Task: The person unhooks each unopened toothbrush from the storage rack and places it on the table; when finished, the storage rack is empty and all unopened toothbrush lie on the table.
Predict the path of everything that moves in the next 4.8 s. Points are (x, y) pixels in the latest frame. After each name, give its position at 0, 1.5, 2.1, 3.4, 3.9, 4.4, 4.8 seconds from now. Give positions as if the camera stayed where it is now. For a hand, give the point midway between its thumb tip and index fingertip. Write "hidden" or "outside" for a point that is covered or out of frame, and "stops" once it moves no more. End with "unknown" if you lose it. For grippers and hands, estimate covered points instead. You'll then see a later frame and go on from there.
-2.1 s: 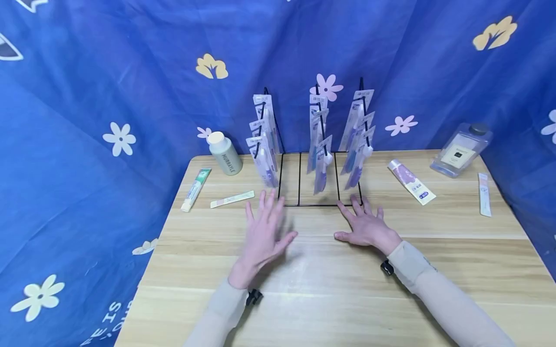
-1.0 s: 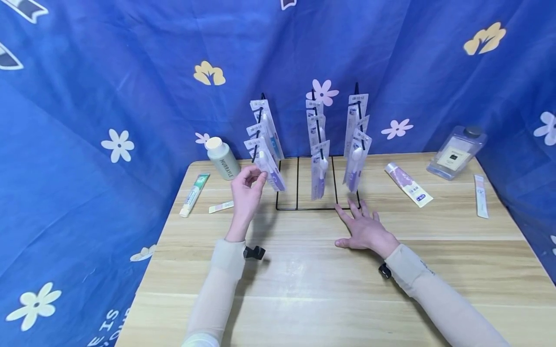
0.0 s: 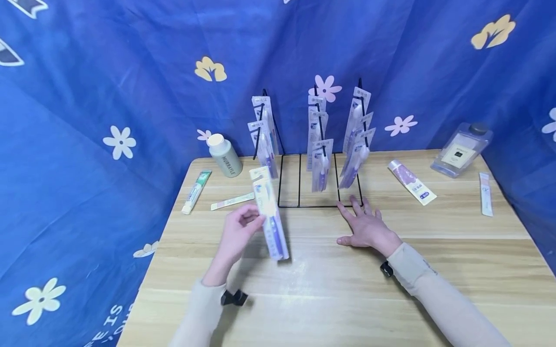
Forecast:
packaged purple toothbrush: (269, 214) (215, 264) stops
packaged purple toothbrush: (264, 149) (264, 149) (275, 151) (233, 255) (234, 257) stops
left hand: (249, 215) (238, 164) (260, 159) (213, 252) (212, 255) (227, 197) (242, 144)

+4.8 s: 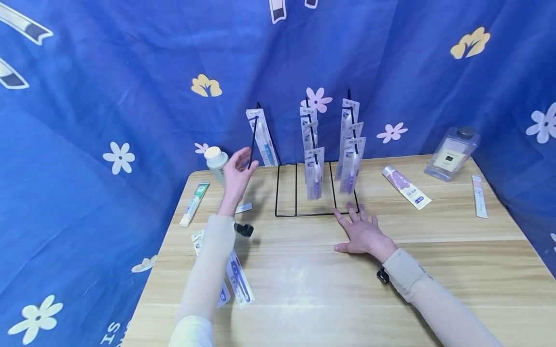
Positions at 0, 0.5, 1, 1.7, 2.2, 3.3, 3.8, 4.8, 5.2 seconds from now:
packaged blue toothbrush: (263, 138) (270, 142) (276, 201) (257, 268) (255, 273) stops
packaged purple toothbrush: (314, 173) (314, 173) (314, 173) (314, 173) (314, 173) (314, 173) (314, 173) (337, 190) (382, 237)
left hand: (238, 155) (255, 146) (257, 199) (236, 262) (231, 270) (290, 222) (289, 224) unknown

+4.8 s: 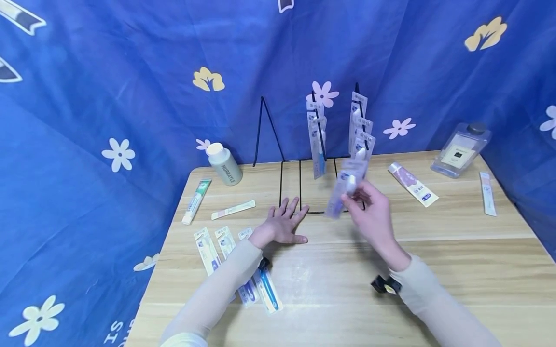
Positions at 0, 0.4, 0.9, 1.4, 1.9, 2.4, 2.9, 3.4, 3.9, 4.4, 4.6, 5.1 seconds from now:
packaged purple toothbrush: (346, 188) (391, 236) (395, 258) stops
packaged blue toothbrush: (318, 147) (318, 147) (318, 147) (318, 147) (318, 147) (315, 154) (323, 168) (354, 201) (417, 244) (414, 263) stops
right hand: (331, 193) (383, 222) (388, 248) (368, 228) (308, 175) (300, 156) (300, 170) (337, 202) (407, 234) (405, 253) (407, 256) (369, 221)

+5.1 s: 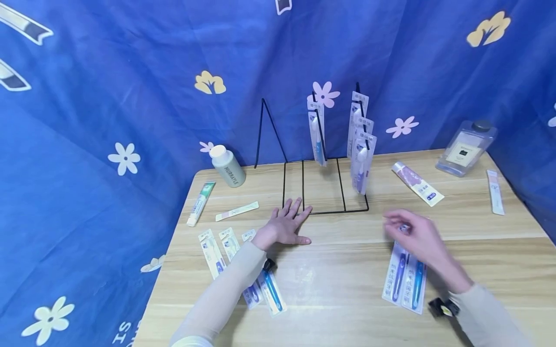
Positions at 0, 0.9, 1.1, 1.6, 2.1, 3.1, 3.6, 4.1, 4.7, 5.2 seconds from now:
packaged blue toothbrush: (317, 133) (314, 138) (319, 143) (332, 181) (376, 227) (435, 267) stops
packaged purple toothbrush: (364, 163) (364, 163) (364, 163) (364, 163) (364, 163) (364, 163) (364, 163) (364, 163) (363, 166) (415, 185)
right hand: (371, 222) (299, 152) (300, 160) (312, 197) (364, 236) (429, 269) (431, 244) (366, 176) (347, 174) (398, 192)

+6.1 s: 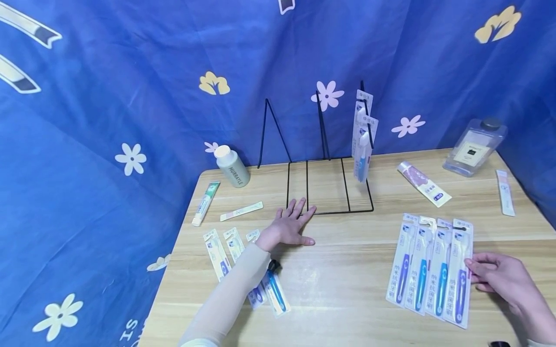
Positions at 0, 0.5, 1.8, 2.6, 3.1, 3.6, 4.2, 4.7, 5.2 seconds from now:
packaged blue toothbrush: (366, 148) (366, 148) (368, 162) (450, 211) (490, 268) (482, 281) stops
right hand: (456, 262) (459, 266) (357, 162) (440, 208) (487, 248) (481, 260) (466, 225) (362, 139) (344, 133)

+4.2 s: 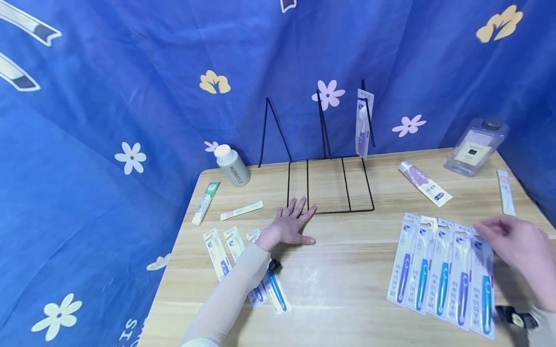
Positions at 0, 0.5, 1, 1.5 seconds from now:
packaged purple toothbrush: (364, 124) (364, 124) (359, 129) (378, 146)
right hand: (467, 225) (363, 138) (344, 132) (360, 147)

